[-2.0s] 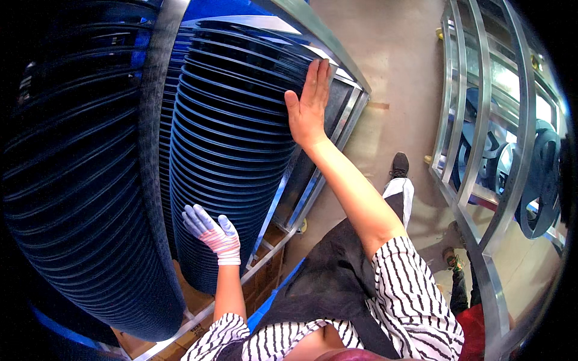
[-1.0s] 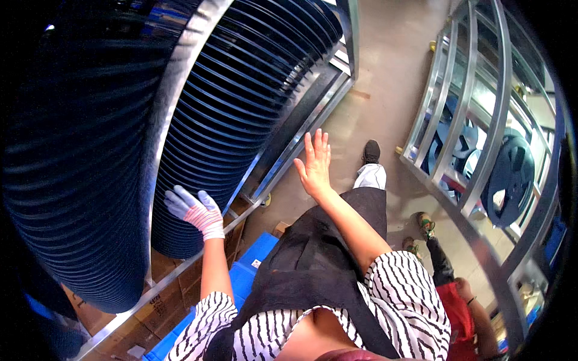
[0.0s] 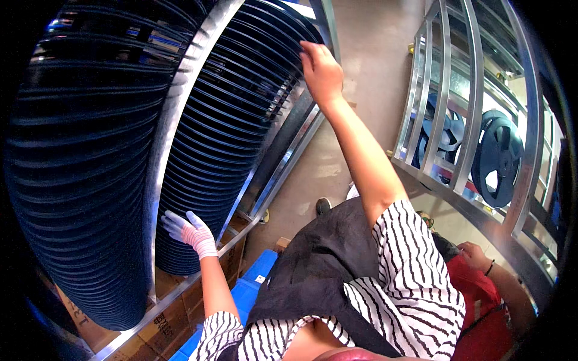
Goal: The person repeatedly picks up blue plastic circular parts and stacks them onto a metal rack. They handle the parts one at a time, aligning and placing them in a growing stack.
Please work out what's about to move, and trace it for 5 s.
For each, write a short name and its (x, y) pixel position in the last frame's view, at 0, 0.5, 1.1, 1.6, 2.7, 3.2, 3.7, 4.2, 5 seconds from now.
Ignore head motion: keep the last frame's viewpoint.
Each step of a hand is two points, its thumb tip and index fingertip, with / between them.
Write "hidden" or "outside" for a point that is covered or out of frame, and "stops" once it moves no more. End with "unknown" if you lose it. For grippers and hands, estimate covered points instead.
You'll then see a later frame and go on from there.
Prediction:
dark blue plastic reel: hidden hidden hidden hidden (254, 47) (249, 35) (296, 57) (380, 239) (475, 213)
left hand: (189, 211)/(166, 211) (197, 216)/(172, 215) (210, 205)/(181, 198) (218, 203)/(189, 194) (216, 201)/(186, 196) (219, 199)/(190, 192) (274, 150)/(241, 129) (334, 218)/(332, 185) (331, 217)/(331, 189)
right hand: (302, 56)/(303, 44) (287, 40)/(292, 37) (276, 41)/(273, 34) (286, 54)/(287, 46) (303, 54)/(305, 48) (291, 51)/(292, 45) (336, 99)/(343, 96) (404, 263)/(408, 262) (466, 253)/(463, 251)

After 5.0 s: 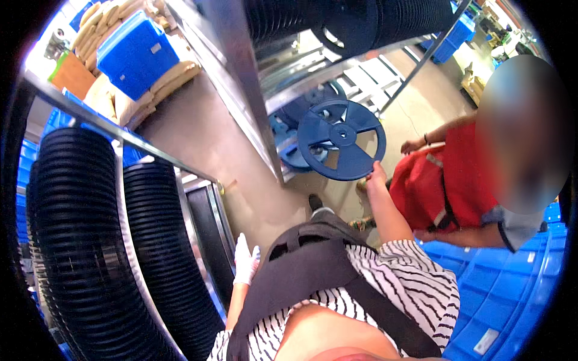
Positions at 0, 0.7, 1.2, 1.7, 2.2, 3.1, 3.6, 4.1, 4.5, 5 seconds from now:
dark blue plastic reel: (341, 138) (314, 103) stops
dark blue plastic reel: hidden hidden hidden hidden hidden (411, 16) (411, 148) (252, 208) (200, 170) (191, 159)
left hand: (258, 249)/(241, 234) (270, 232)/(253, 220) unknown
right hand: (377, 159)/(373, 161) (353, 113)/(356, 108) (388, 22)/(396, 19) (375, 25)/(382, 24) (379, 30)/(400, 21) (434, 32)/(435, 31) (438, 160)/(438, 157) (277, 208)/(271, 201) (248, 159)/(242, 162) (228, 137)/(224, 138)

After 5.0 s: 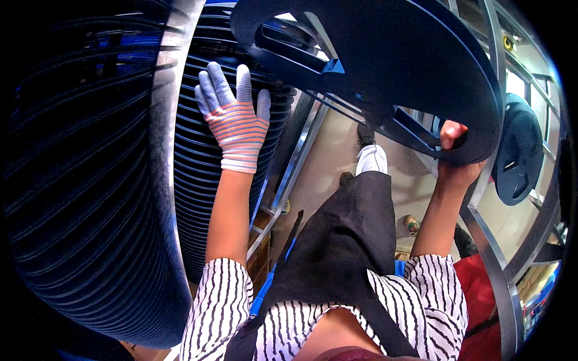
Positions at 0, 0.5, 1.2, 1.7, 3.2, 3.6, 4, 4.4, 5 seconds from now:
dark blue plastic reel: (370, 77) (297, 75) (236, 34) hidden hidden hidden hidden hidden hidden
dark blue plastic reel: hidden hidden hidden hidden (253, 52) (386, 136) (430, 170) (421, 155) (305, 109)
left hand: (264, 90)/(244, 64) (262, 92)/(237, 69) (249, 112)/(217, 85) unknown
right hand: (468, 140)/(458, 123) (377, 97)/(368, 79) (272, 73)/(279, 25) (271, 85)/(300, 49) (324, 89)/(331, 82) (448, 194)/(454, 182) (424, 195)/(438, 191) (457, 226)/(459, 221) (390, 173)/(407, 173)

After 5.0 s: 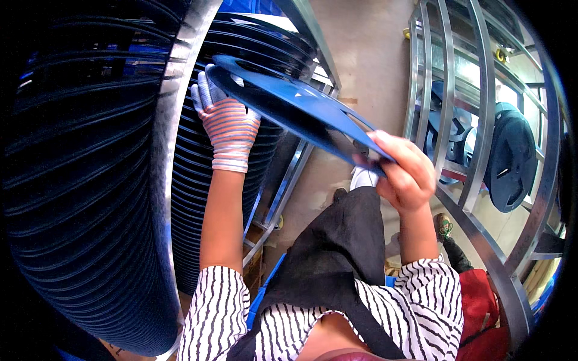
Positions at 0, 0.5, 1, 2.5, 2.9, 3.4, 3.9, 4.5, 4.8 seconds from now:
dark blue plastic reel: (298, 110) (244, 48) hidden hidden hidden hidden hidden hidden hidden
dark blue plastic reel: hidden hidden hidden (258, 34) (377, 113) (385, 168) (360, 146) (389, 149) (375, 97)
thin blue plastic reel: hidden hidden hidden (257, 40) (373, 119) (382, 159) (354, 141) (328, 141) (313, 172)
left hand: (259, 96)/(230, 72) (255, 96)/(233, 70) (229, 104)/(195, 84) (272, 90)/(247, 58) (307, 122)/(286, 79) (347, 193)/(365, 164) (344, 178)/(346, 150) (316, 178)/(311, 157) (304, 199)/(300, 182)
right hand: (371, 163)/(385, 162) (253, 84)/(245, 65) (258, 90)/(272, 51) (283, 57)/(287, 49) (415, 159)/(418, 151) (396, 189)/(396, 184) (366, 172)/(377, 150) (407, 177)/(408, 159) (420, 155)/(415, 132)

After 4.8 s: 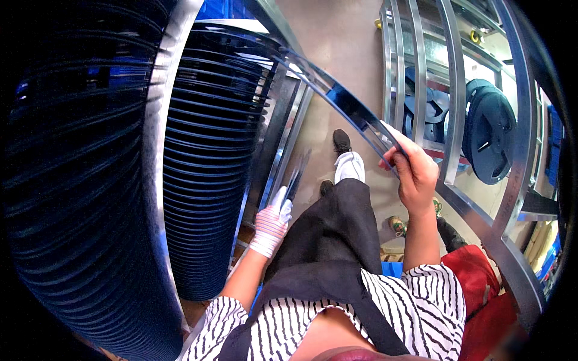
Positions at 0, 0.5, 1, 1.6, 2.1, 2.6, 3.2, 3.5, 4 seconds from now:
dark blue plastic reel: (343, 101) (261, 78) (210, 60) (206, 68) (202, 72) hidden hidden hidden hidden
thin blue plastic reel: (295, 179) (303, 185) (305, 192) (302, 195) (304, 185) (307, 144) (365, 148) (352, 136) (334, 100)
left hand: (291, 206)/(284, 190) (296, 214)/(289, 198) (295, 222)/(289, 206) (297, 222)/(291, 207) (298, 217)/(290, 198) (321, 191)/(304, 165) (266, 81)/(262, 73) (249, 75)/(242, 74) (244, 85)/(235, 83)
right hand: (395, 152)/(388, 130) (308, 92)/(292, 69) (222, 63)/(204, 52) (238, 72)/(220, 60) (237, 84)/(232, 57) (320, 199)/(327, 169) (385, 177)/(379, 161) (412, 181)/(392, 161) (429, 160)/(400, 133)

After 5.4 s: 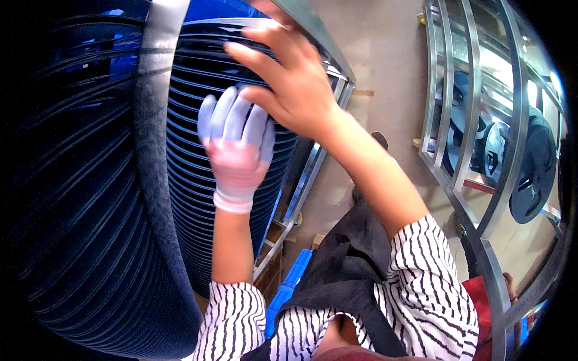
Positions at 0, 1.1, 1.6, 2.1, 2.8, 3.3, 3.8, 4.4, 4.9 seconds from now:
left hand: (267, 124)/(261, 104) (244, 162)/(211, 141) (231, 225)/(205, 220) (268, 230)/(242, 223) (321, 241)/(317, 233) (333, 254)/(330, 246) (292, 256)/(284, 250) (243, 237)/(248, 245) (221, 295)/(203, 312)
right hand: (249, 93)/(247, 55) (291, 87)/(311, 50) (309, 67)/(337, 44) (377, 160)/(388, 147) (402, 199)/(402, 192) (414, 223)/(415, 216) (387, 221)/(388, 211) (410, 222)/(412, 214) (385, 214)/(388, 204)

